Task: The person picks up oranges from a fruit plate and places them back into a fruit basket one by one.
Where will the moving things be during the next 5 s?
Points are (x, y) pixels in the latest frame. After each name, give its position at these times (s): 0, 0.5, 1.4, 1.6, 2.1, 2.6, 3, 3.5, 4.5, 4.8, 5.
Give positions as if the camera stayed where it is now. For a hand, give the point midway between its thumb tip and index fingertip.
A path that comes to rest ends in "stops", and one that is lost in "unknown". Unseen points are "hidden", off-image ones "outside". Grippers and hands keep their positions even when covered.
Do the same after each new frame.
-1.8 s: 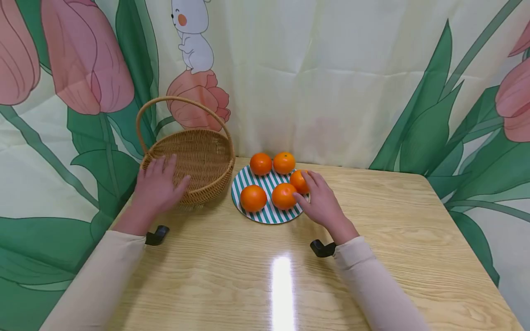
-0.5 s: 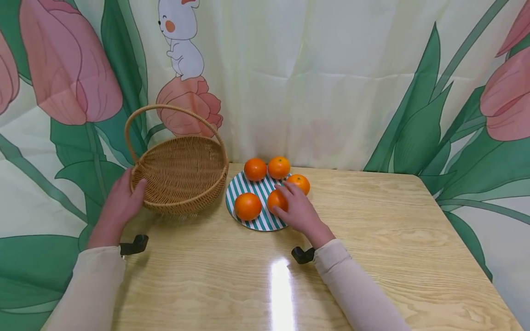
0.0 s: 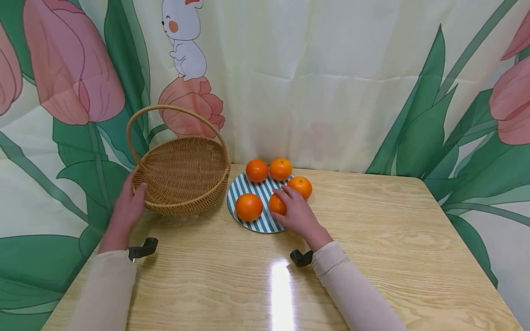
orange: (280, 204) (279, 204) (267, 190) (262, 187) (246, 181) (226, 173) (210, 171) (196, 177) (183, 201) (174, 191) (166, 200)
right hand: (275, 203) (274, 203) (264, 188) (261, 183) (246, 176) (226, 168) (210, 166) (195, 171) (185, 192) (194, 187) (204, 184)

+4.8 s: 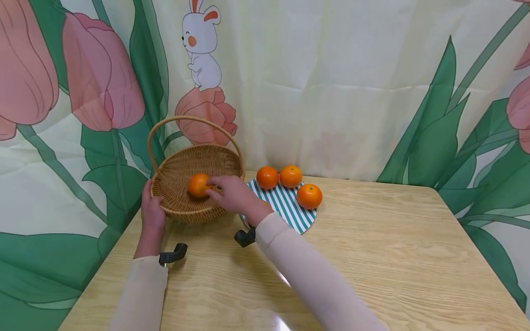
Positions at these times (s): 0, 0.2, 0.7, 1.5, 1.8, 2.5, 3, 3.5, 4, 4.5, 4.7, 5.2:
orange: (258, 213) (258, 213) (258, 213) (256, 214) (255, 213) (253, 209) (248, 202) (236, 195) (227, 187) (223, 182) (220, 183) (214, 186)
right hand: (208, 190) (217, 188) (245, 188) (252, 211) (252, 213) (250, 208) (246, 203) (236, 195) (226, 187) (219, 184) (216, 183) (211, 187)

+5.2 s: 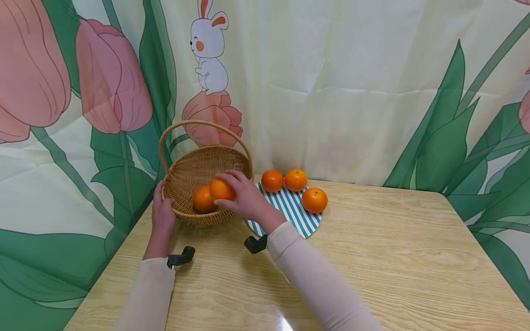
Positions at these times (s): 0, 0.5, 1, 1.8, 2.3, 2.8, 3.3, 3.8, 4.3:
orange: (223, 188) (222, 197) (217, 200) stops
right hand: (217, 189) (217, 193) (232, 191) (262, 192) (278, 193) (289, 193) (296, 193) (300, 194) (301, 195)

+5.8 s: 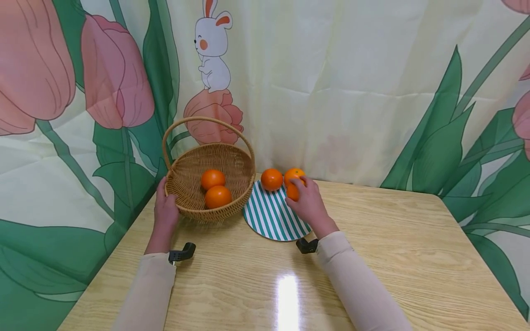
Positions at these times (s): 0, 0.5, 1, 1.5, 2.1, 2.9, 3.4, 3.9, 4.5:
orange: (297, 190) (287, 186) (276, 181) (261, 179) (249, 178) (237, 181) (233, 181) (234, 189) (227, 191)
right hand: (291, 190) (282, 184) (269, 179) (254, 177) (242, 176) (230, 178) (226, 180) (227, 184) (238, 184)

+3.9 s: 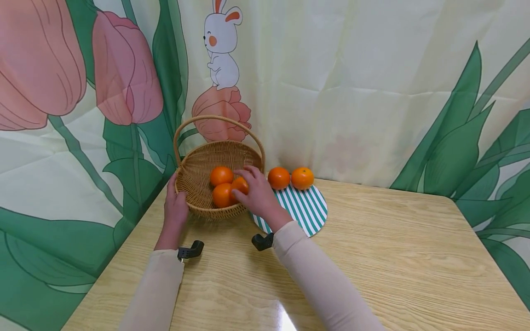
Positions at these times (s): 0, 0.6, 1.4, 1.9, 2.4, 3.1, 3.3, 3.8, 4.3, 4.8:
right hand: (235, 182) (245, 183) (270, 179) (281, 176) (291, 174) (298, 174) (298, 175) (298, 176) (300, 178) (301, 180)

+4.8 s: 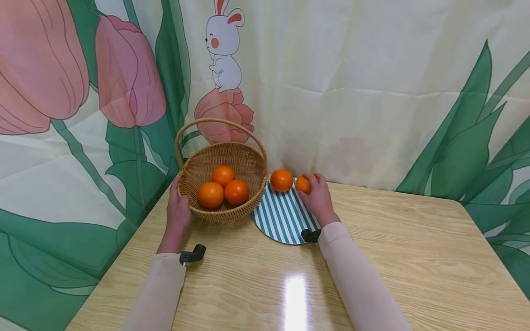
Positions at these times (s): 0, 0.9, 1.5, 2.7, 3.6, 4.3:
orange: (306, 185) (297, 183) (289, 182) (271, 182) (254, 183) (245, 183)
right hand: (304, 183) (296, 181) (288, 182) (271, 184) (254, 184) (244, 184)

